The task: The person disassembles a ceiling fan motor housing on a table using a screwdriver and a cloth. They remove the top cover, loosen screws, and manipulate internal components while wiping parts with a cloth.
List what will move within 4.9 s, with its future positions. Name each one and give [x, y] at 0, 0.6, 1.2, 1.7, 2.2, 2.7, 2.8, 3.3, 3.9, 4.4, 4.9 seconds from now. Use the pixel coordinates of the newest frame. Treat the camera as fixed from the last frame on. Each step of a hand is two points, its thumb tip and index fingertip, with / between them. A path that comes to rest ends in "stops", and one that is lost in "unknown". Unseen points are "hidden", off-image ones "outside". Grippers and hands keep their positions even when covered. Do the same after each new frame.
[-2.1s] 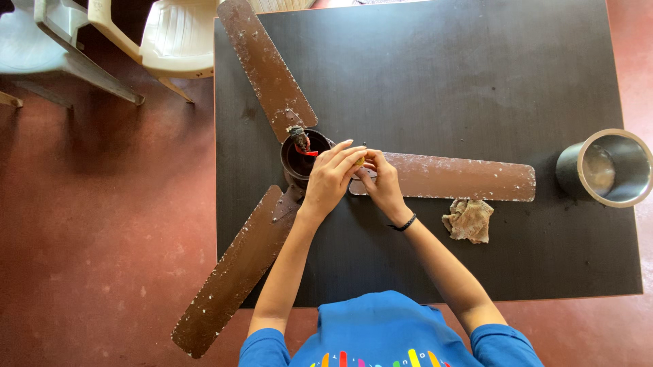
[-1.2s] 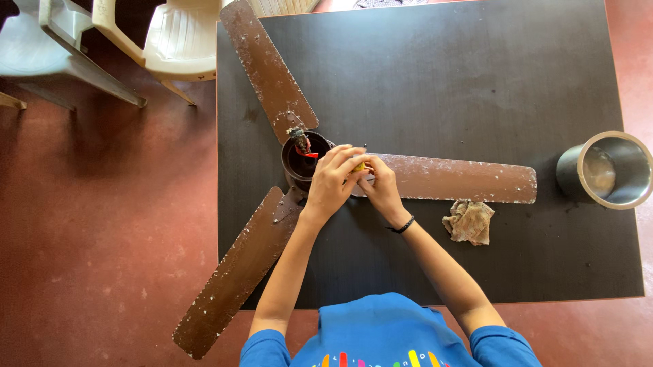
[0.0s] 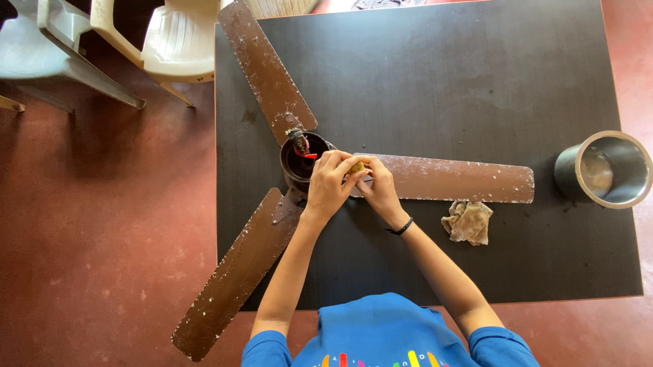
yellow-handled screwdriver: [357, 168] [356, 169] [360, 170] [357, 171] [354, 169] [356, 168] [356, 167] [350, 171] [380, 215] [423, 229] [428, 229]
left hand: [363, 171]/[360, 156] [364, 172]/[360, 156] [364, 174]/[365, 157] [365, 176]/[360, 160] [365, 174]/[357, 158] [358, 172]/[361, 156] [358, 173]/[360, 156] [346, 174]/[343, 160] [346, 216]/[343, 205] [390, 232]/[387, 221] [399, 235]/[394, 226]
right hand: [356, 175]/[358, 159] [357, 176]/[358, 161] [356, 177]/[357, 164] [356, 178]/[357, 163] [355, 179]/[357, 159] [356, 177]/[357, 163] [357, 177]/[357, 162] [356, 182]/[360, 164] [405, 217]/[402, 212] [445, 231]/[442, 226] [453, 226]/[446, 221]

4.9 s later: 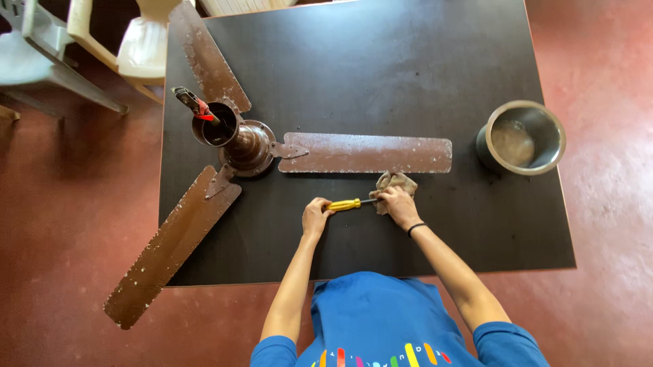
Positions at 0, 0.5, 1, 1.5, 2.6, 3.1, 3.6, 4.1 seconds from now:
left hand: [333, 211]/[329, 202] [334, 213]/[329, 202] [261, 163]/[258, 158] [201, 110]/[190, 92] [221, 120]/[217, 106] stops
right hand: [384, 201]/[379, 197] [380, 203]/[380, 197] [343, 187]/[344, 184] [286, 171]/[288, 168] [275, 160]/[280, 156] stops

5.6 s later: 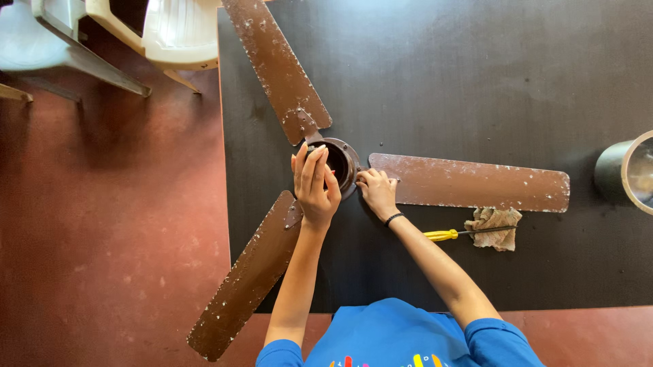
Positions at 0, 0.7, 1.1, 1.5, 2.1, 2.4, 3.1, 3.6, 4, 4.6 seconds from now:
brown three-blade ceiling fan: [330, 168] [316, 169] stops
small dark screw: hidden [382, 188] [394, 210] [420, 217] [542, 223] [546, 223] [540, 224] stops
left hand: [326, 166]/[324, 151] [339, 208]/[336, 200] [389, 218]/[387, 210] [415, 213]/[416, 212] [465, 221]/[468, 217] [471, 225]/[473, 221] [465, 223]/[466, 219] [409, 223]/[411, 218] [343, 212]/[347, 207] [332, 207]/[336, 204]
right hand: [358, 183]/[358, 177] [385, 191]/[384, 186] [401, 213]/[399, 207] [421, 224]/[425, 217] [544, 224]/[546, 219] [549, 226]/[552, 221] [543, 226]/[546, 221] [499, 219]/[500, 215] [390, 201]/[392, 197] [353, 179]/[354, 175]

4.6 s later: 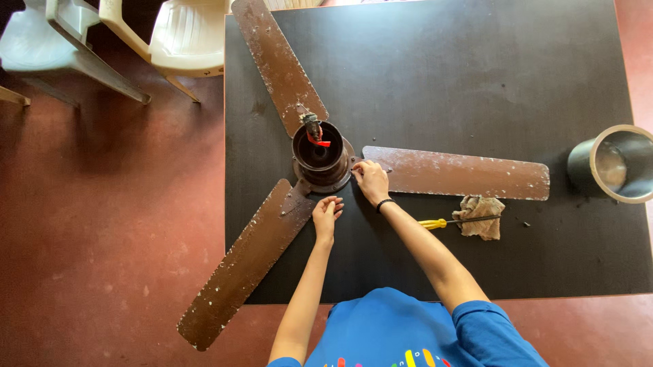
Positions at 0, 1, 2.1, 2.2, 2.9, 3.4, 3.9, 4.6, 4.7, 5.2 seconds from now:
yellow-handled screwdriver: [446, 222] [446, 222] [446, 222] [446, 222] [446, 222] [446, 222] [446, 222] [446, 222] [446, 222] [428, 217]
small metal washer: [353, 168] [366, 185] [482, 228] [486, 229] [541, 226] [537, 226] stops
left hand: [332, 201]/[336, 198] [346, 200]/[351, 197] [483, 230]/[482, 238] [486, 228]/[486, 237] [477, 221]/[476, 217] [491, 241]/[488, 236] [497, 244]/[494, 238] [447, 238]/[445, 233] [428, 236]/[426, 231] [386, 223]/[386, 218]
right hand: [354, 172]/[355, 169] [370, 184]/[367, 181] [498, 239]/[496, 232] [502, 237]/[501, 231] [550, 231]/[550, 226] [547, 229]/[546, 224] [545, 234]/[543, 227] [487, 231]/[486, 222] [458, 229]/[457, 219] [413, 224]/[408, 213]

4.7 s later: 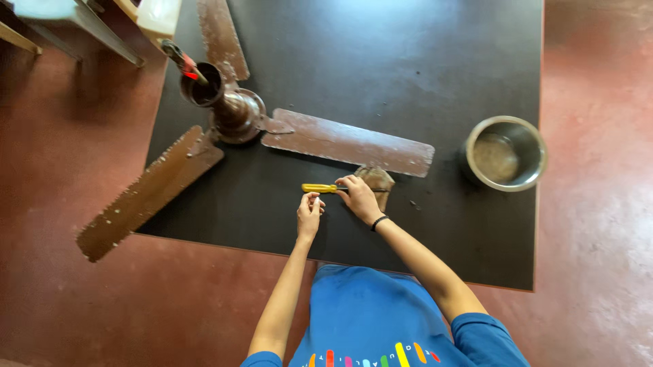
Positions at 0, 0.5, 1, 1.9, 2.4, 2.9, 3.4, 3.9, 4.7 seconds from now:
yellow-handled screwdriver: [336, 189] [333, 189] [325, 190] [280, 159] [252, 137] [246, 108] [246, 87] stops
left hand: [318, 200]/[320, 195] [289, 185]/[292, 181] [292, 178]/[295, 174] [286, 173]/[287, 163] [187, 97]/[180, 80] [179, 64]/[176, 52] [189, 66]/[189, 60] stops
right hand: [338, 193]/[338, 183] [317, 191]/[314, 181] [316, 192]/[307, 177] [276, 156]/[279, 141] [250, 134]/[254, 118] [243, 107]/[249, 89] [245, 88]/[250, 75] stops

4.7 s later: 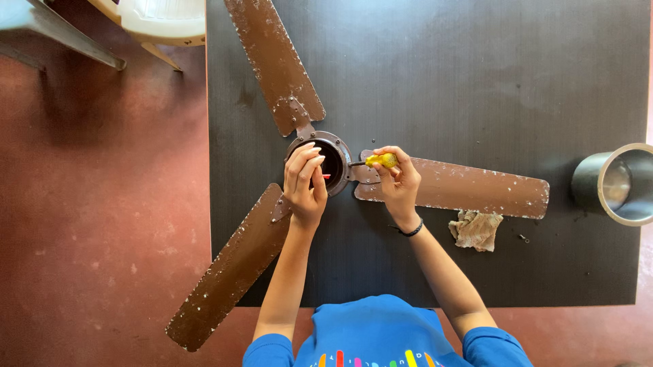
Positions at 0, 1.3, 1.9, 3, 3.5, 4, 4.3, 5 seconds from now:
right hand: [375, 164]/[383, 148] [374, 171]/[378, 157] [371, 172]/[374, 158] [370, 172]/[380, 154] [373, 162]/[383, 150] [366, 169]/[375, 156] [377, 167]/[386, 159] [382, 163]/[389, 157]

